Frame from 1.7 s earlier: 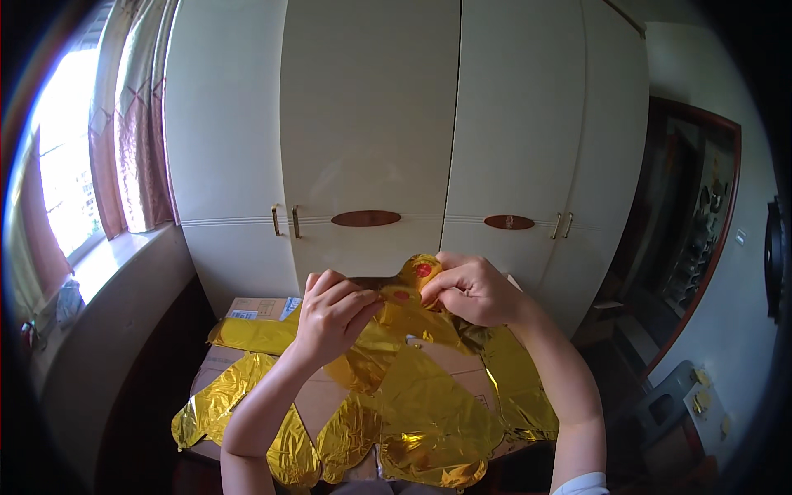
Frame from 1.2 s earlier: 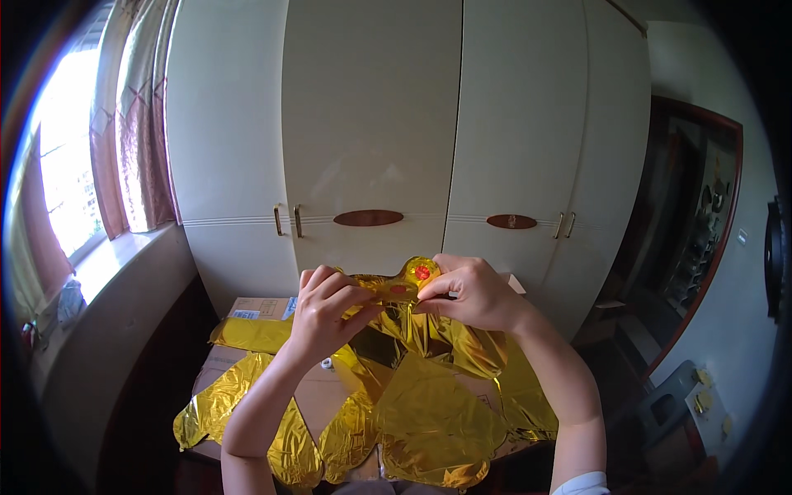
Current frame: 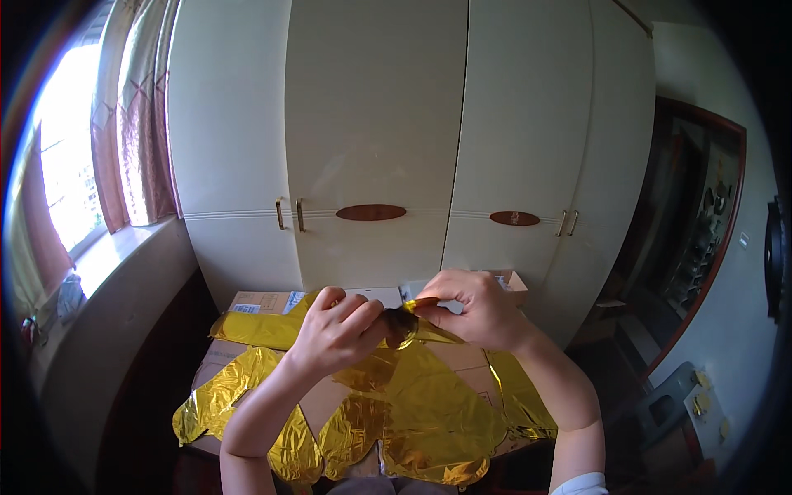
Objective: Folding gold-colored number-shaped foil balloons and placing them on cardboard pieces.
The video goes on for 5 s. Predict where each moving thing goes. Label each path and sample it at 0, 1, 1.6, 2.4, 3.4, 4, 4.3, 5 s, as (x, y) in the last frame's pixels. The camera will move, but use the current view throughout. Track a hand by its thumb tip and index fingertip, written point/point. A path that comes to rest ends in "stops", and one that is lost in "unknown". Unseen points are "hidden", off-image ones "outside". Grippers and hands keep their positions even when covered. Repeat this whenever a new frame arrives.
gold foil balloon: (394, 334) (408, 340) (409, 301) (438, 341) (421, 411) (424, 410) (421, 408) (423, 415)
left hand: (375, 331)/(377, 326) (385, 329)/(381, 330) (385, 291)/(366, 243) (373, 331)/(378, 328) (396, 460)/(399, 449) (391, 465)/(398, 454) (392, 464)/(396, 456) (414, 422)/(418, 389)
right hand: (417, 315)/(415, 306) (406, 319)/(405, 298) (462, 255)/(456, 249) (508, 323)/(500, 319) (486, 465)/(480, 460) (484, 471)/(477, 463) (459, 443)/(456, 430) (445, 397)/(448, 384)

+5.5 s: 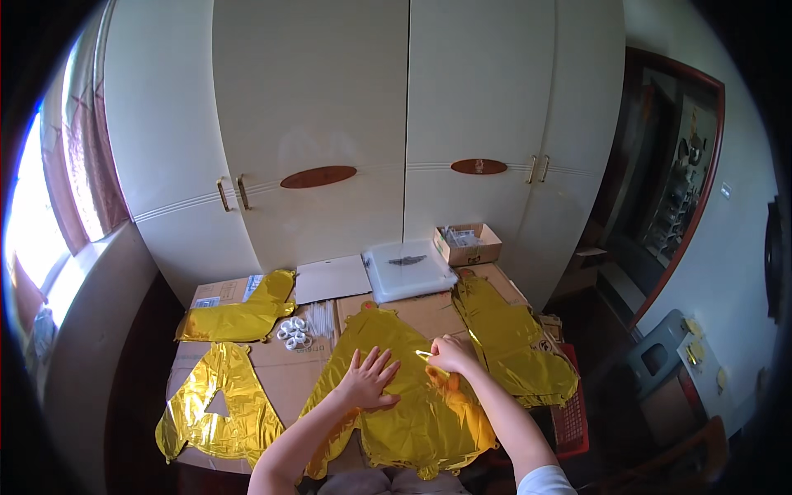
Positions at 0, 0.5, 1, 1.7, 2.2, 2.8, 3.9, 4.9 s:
gold foil balloon: (408, 394) (409, 400) (406, 402) (408, 405) (412, 407) (414, 409) (419, 410) (404, 415)
left hand: (398, 398)/(396, 360) (401, 399)/(397, 358) (400, 400)/(389, 365) (400, 400)/(381, 373) (409, 389)/(412, 379) (413, 389)/(417, 369) stops
right hand: (426, 361)/(435, 352) (420, 370)/(419, 372) (418, 381)/(412, 368) (416, 394)/(408, 355) (417, 393)/(407, 353) (416, 395)/(407, 350) (462, 461)/(464, 440) (385, 467)/(379, 439)

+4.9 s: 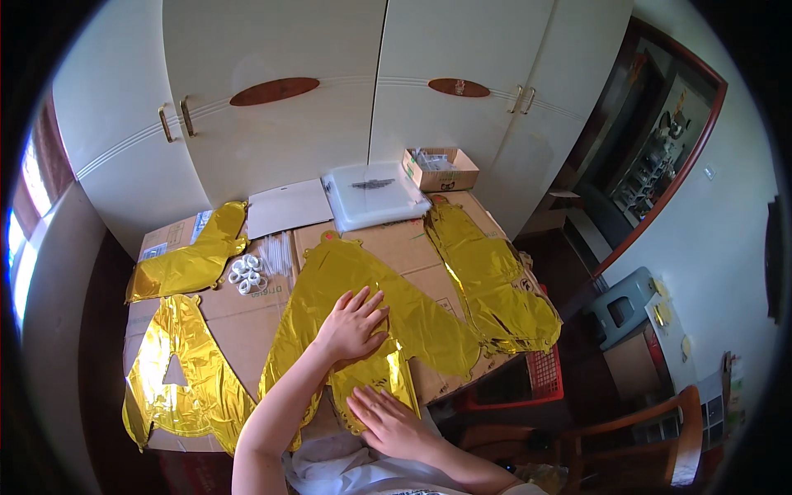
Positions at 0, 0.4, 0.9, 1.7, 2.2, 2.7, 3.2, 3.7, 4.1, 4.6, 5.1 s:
gold foil balloon: (377, 365) (376, 367) (373, 369) (371, 373) (372, 386) (372, 395) (377, 399) stops
left hand: (384, 334)/(383, 307) (385, 334)/(385, 307) (385, 334)/(383, 307) (394, 354)/(385, 306) (397, 366)/(399, 328) (388, 390)/(406, 357) (391, 390)/(409, 357) (391, 390)/(409, 356) (390, 392)/(406, 354) (389, 392)/(404, 342) unknown
right hand: (362, 428)/(352, 397) (425, 393)/(422, 377) (410, 401)/(402, 383) (402, 403)/(397, 382) (400, 402)/(396, 382) (399, 403)/(396, 385) (417, 390)/(405, 377) (425, 408)/(412, 401) (424, 415)/(414, 413) (423, 423)/(414, 416) (403, 374)/(401, 361)

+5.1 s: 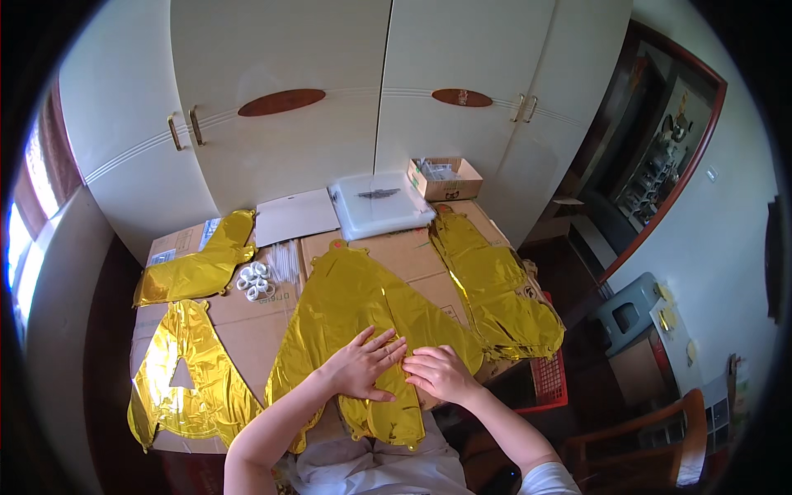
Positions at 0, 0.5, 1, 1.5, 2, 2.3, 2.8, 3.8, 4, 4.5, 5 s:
gold foil balloon: (384, 406) (385, 409) (379, 390) (379, 390) (381, 390) (385, 364) (387, 364) (379, 355) (376, 356) stops
gold foil balloon with two legs: (307, 334) (307, 334) (307, 334) (307, 334) (307, 334) (320, 320) (316, 318) (324, 317) stops
right hand: (408, 380)/(406, 367) (409, 380)/(408, 367) (407, 382)/(403, 367) (407, 381)/(400, 367) (426, 361)/(431, 339) (453, 355)/(472, 330) (453, 357)/(460, 331) (408, 349)/(406, 331) (398, 356)/(395, 334) (389, 358)/(388, 332) (415, 346)/(408, 329)

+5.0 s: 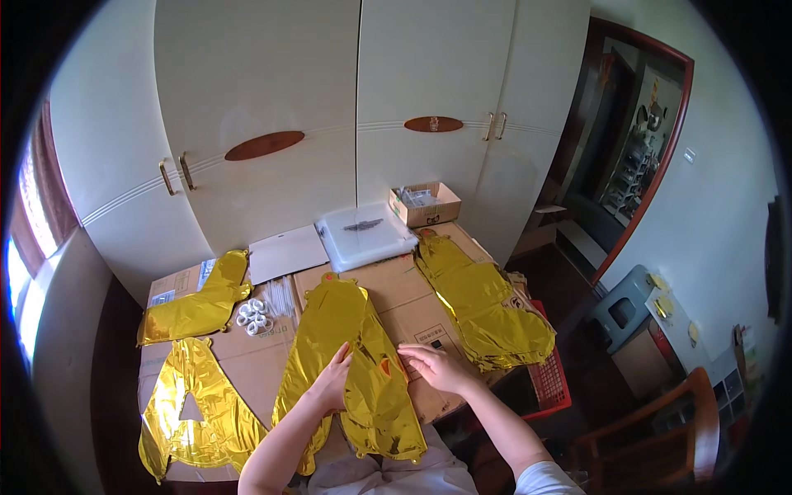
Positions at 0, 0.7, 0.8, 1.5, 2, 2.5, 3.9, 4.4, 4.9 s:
gold foil balloon with two legs: (319, 344) (319, 344) (319, 344) (319, 343) (309, 332) (304, 332) (302, 337) stops
left hand: (370, 399)/(379, 362) (366, 400)/(377, 362) (367, 399)/(378, 362) (365, 397)/(376, 363) (361, 322)/(355, 320) (368, 306)/(359, 303) (365, 300)/(349, 296) stops
right hand: (410, 365)/(401, 350) (404, 377)/(397, 372) (404, 380)/(397, 374) (403, 383)/(396, 377) (402, 382)/(398, 376) (402, 383)/(395, 378) (403, 385)/(394, 379) (399, 362)/(394, 354) (391, 376)/(386, 355)

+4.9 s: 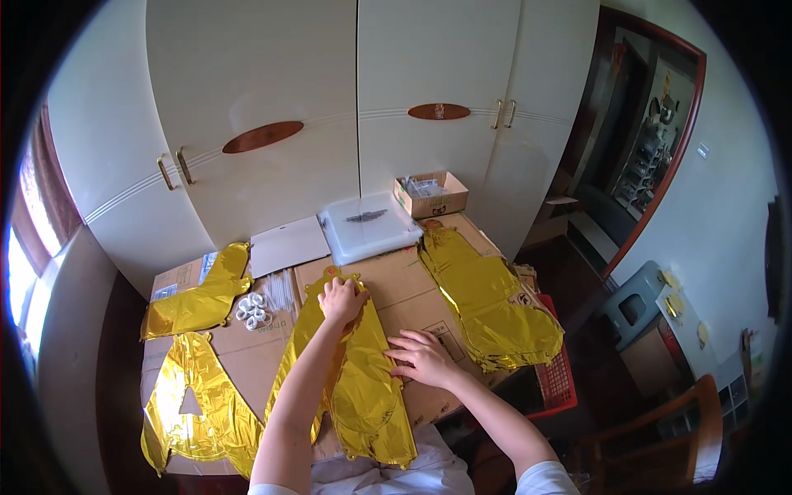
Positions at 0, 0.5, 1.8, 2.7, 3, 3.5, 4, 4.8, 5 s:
gold foil balloon with two legs: (301, 337) (301, 339) (296, 340) (310, 341) (305, 333) (302, 335) (304, 334) (312, 416) (315, 423)
left hand: (368, 294)/(354, 291) (368, 293)/(353, 290) (370, 288)/(344, 274) (396, 341)/(372, 305) (381, 313)/(364, 290) (388, 339)/(364, 287) (386, 350)/(366, 288) (323, 389)/(308, 352) (326, 391)/(307, 357)
right hand: (391, 373)/(387, 352) (397, 391)/(393, 353) (397, 393)/(389, 366) (395, 391)/(388, 366) (396, 389)/(388, 366) (404, 398)/(395, 377) (409, 402)/(401, 383) (412, 388)/(404, 380) (403, 390)/(395, 377)

